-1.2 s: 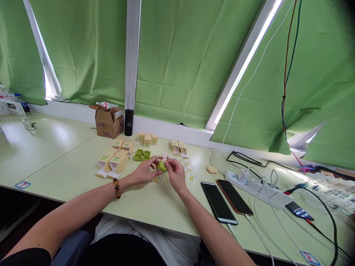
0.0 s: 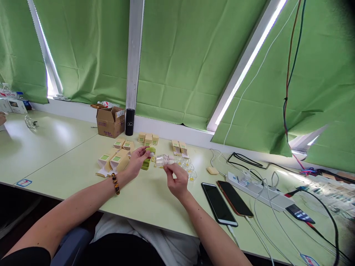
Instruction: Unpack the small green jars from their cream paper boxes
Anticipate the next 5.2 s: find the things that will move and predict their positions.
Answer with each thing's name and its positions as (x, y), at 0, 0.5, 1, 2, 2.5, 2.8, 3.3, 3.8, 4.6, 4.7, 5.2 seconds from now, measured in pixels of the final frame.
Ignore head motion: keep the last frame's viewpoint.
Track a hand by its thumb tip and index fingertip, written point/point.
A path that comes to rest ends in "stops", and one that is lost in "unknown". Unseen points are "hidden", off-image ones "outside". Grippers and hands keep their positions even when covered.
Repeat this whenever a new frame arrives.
small green jar: (151, 151) (151, 151) (151, 151) (152, 151) (156, 153) (159, 156) (162, 159) (162, 158) (159, 157) (159, 157) hidden
clear plastic case: (162, 161) (174, 157) (184, 161) (181, 176) (182, 176) (182, 176) (182, 176) hidden hidden hidden hidden
white rounded insert: (151, 154) (151, 154) (152, 155) (153, 155) (155, 155) (158, 158) (161, 158) (158, 158) stops
left hand: (151, 151)/(150, 147) (151, 150)/(150, 149) (151, 151)/(151, 148) (152, 151)/(151, 148) (154, 151)/(155, 155) (156, 153)/(159, 159) (155, 155)/(158, 155) (156, 163)/(161, 155) (155, 161)/(159, 154) (155, 161)/(159, 154) (157, 164)/(162, 158)
right hand: (166, 167)/(164, 168) (177, 158)/(176, 163) (189, 165)/(185, 166) (189, 175)/(185, 175) (160, 161)/(161, 151) (158, 163)/(161, 153) (160, 164)/(164, 155) (160, 162)/(164, 153) (162, 158)/(160, 154) stops

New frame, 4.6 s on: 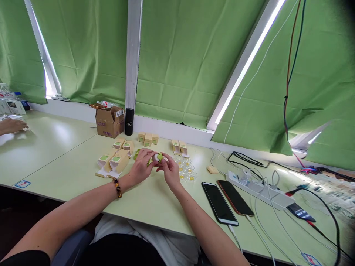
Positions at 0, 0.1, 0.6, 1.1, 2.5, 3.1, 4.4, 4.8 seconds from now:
small green jar: (159, 157) (159, 157) hidden hidden (162, 156) (166, 155) (180, 149) (179, 150)
white rounded insert: (156, 157) (156, 157) (157, 160) (157, 161) (152, 152) (146, 148) hidden hidden
left hand: (155, 160)/(159, 154) (155, 160)/(159, 154) (157, 163)/(162, 157) (156, 164)/(161, 159) (152, 153)/(153, 149) (145, 148)/(148, 144) (165, 166)/(165, 167) (165, 167)/(165, 167)
right hand: (162, 158)/(160, 153) (161, 158)/(159, 153) (160, 160)/(158, 155) (160, 160)/(157, 156) (162, 160)/(164, 153) (166, 157)/(169, 152) (180, 152)/(183, 148) (179, 152)/(182, 148)

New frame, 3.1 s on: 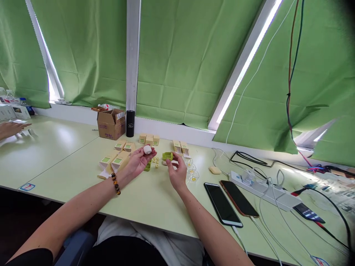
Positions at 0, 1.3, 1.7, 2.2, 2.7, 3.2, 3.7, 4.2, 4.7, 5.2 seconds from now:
small green jar: (168, 156) (181, 150) (180, 151) (179, 151) (165, 158) (161, 162) (160, 159) (163, 161) stops
white rounded insert: (148, 149) hidden hidden (164, 168) stops
left hand: (146, 149)/(149, 145) (167, 167)/(167, 168) (167, 168)/(167, 168) (156, 159)/(167, 157) (157, 163)/(159, 151) (158, 166)/(164, 155) (158, 162)/(160, 152) (158, 163)/(160, 154) (157, 162)/(160, 159) (158, 161)/(159, 162)
right hand: (167, 159)/(171, 153) (181, 153)/(185, 149) (180, 153)/(183, 149) (178, 154)/(182, 149) (166, 161)/(168, 154) (163, 165)/(164, 157) (158, 168)/(162, 157) stops

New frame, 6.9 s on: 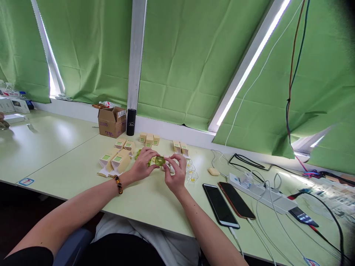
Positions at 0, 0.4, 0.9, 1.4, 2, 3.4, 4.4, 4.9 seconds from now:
small green jar: (159, 160) (160, 164) (161, 163) (158, 159) (150, 145) (143, 136) (139, 162) (139, 162)
left hand: (159, 164)/(161, 156) (160, 167)/(164, 160) (159, 165)/(164, 159) (156, 161)/(160, 155) (150, 148)/(149, 145) (144, 139)/(142, 141) (136, 164)/(133, 168) (137, 163)/(134, 166)
right hand: (166, 164)/(165, 159) (167, 164)/(161, 163) (166, 163)/(162, 164) (165, 165)/(161, 165) (167, 163)/(163, 163) (161, 167)/(158, 168) (147, 183)/(141, 176) (147, 182)/(142, 175)

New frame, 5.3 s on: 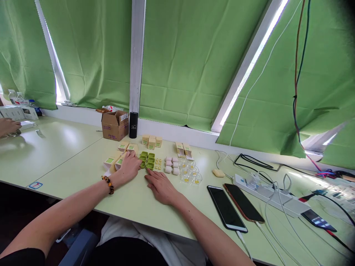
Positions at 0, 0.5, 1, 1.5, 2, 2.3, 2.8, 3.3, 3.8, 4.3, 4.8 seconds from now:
cream paper box: (159, 142) (159, 142) (159, 142) (162, 143) (165, 144) (167, 144) (160, 164) (160, 170) (164, 168) (163, 168) (159, 165)
left hand: (140, 166)/(139, 168) (136, 164)/(139, 155) (146, 148)/(149, 142) (158, 146)/(160, 138) (160, 146)/(164, 141) (166, 143)/(165, 138) (159, 152)/(152, 152) (157, 159)/(153, 159) (155, 161)/(153, 155) (160, 168)/(158, 161) (161, 170)/(158, 160)
right hand: (150, 185)/(145, 178) (150, 185)/(145, 178) (151, 185)/(147, 181) (151, 187)/(146, 183) (150, 188)/(145, 182) (153, 184)/(148, 180) (159, 174)/(159, 168) (158, 180)/(162, 161) (162, 176)/(169, 161) (159, 175)/(168, 158) (166, 174)/(169, 161)

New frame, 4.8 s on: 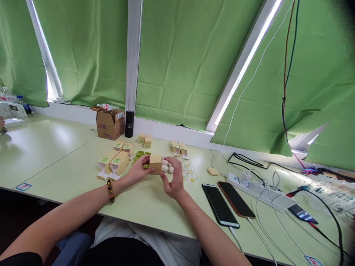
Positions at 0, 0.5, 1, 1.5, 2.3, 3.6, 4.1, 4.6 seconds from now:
left hand: (157, 169)/(154, 159) (154, 172)/(156, 164) (153, 170)/(159, 166) (156, 173)/(159, 165) (155, 173)/(156, 162) (153, 171)/(162, 160) (148, 166)/(160, 157) (148, 165)/(159, 155)
right hand: (161, 173)/(165, 160) (161, 172)/(164, 160) (160, 176)/(161, 159) (161, 174)/(163, 160) (172, 162)/(177, 156) (162, 168)/(161, 166) (165, 162)/(166, 165) (167, 162)/(168, 164)

